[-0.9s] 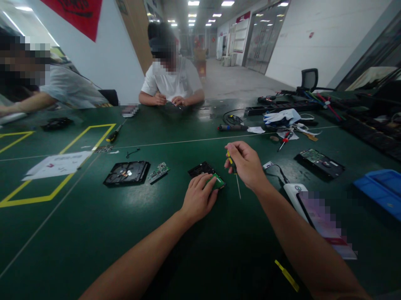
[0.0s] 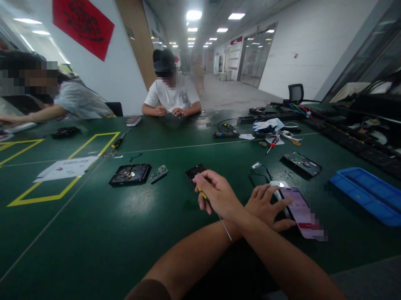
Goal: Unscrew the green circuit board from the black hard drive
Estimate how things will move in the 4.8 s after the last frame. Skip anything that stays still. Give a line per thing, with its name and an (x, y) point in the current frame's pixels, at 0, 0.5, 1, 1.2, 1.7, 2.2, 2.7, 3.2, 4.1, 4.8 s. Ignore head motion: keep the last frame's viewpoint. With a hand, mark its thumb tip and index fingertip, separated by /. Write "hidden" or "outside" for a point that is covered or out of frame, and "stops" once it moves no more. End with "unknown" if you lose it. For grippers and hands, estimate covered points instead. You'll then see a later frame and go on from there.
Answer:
yellow and black screwdriver: (213, 208) (235, 178) (231, 180) (230, 180) (231, 186) (231, 190) stops
left hand: (294, 226)/(292, 199) (259, 222)/(259, 202) (223, 221)/(227, 217) (221, 218)/(224, 217) (185, 184)/(182, 179) (186, 165)/(185, 162) (181, 165)/(186, 163) (190, 168)/(191, 166) (200, 177)/(198, 169) (200, 176)/(198, 169)
right hand: (196, 176)/(196, 184) (232, 157)/(227, 158) (219, 169)/(218, 169) (221, 169)/(220, 170) (221, 173)/(221, 174) (219, 176)/(219, 177) (217, 178)/(218, 178) stops

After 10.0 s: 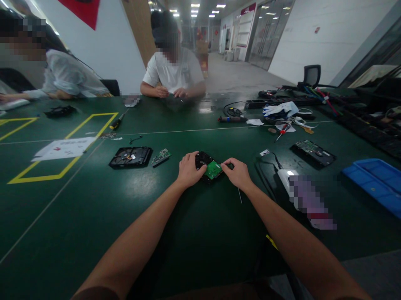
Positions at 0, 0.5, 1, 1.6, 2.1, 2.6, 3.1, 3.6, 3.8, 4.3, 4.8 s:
yellow and black screwdriver: (236, 179) (236, 180) (237, 180) (237, 179) (237, 180) (239, 169) (242, 155) (239, 154) (240, 154) stops
left hand: (205, 165)/(199, 152) (205, 165)/(199, 152) (205, 164)/(199, 152) (204, 165)/(199, 152) (204, 165)/(199, 152) (204, 163)/(199, 152) (199, 158)/(197, 151) (201, 159)/(198, 152) stops

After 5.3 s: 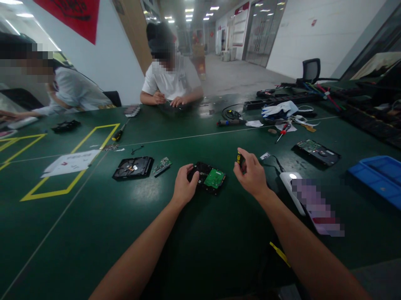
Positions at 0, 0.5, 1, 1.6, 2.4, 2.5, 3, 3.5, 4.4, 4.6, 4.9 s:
yellow and black screwdriver: (239, 159) (240, 158) (241, 158) (243, 157) (239, 162) (239, 162) (237, 162) (233, 163) (228, 166) stops
black hard drive with green circuit board: (209, 178) (211, 181) (212, 185) (213, 187) stops
left hand: (197, 172)/(193, 164) (218, 191)/(212, 162) (217, 190)/(211, 168) (217, 203)/(219, 182) (215, 204)/(219, 185) stops
right hand: (237, 163)/(239, 147) (240, 162)/(241, 146) (240, 162)/(241, 147) (239, 162)/(246, 147) (234, 166)/(241, 151) (233, 166)/(240, 151) (232, 167)/(237, 152) (230, 169)/(234, 152) (227, 170)/(228, 156) (231, 169)/(231, 152) (226, 171)/(230, 157)

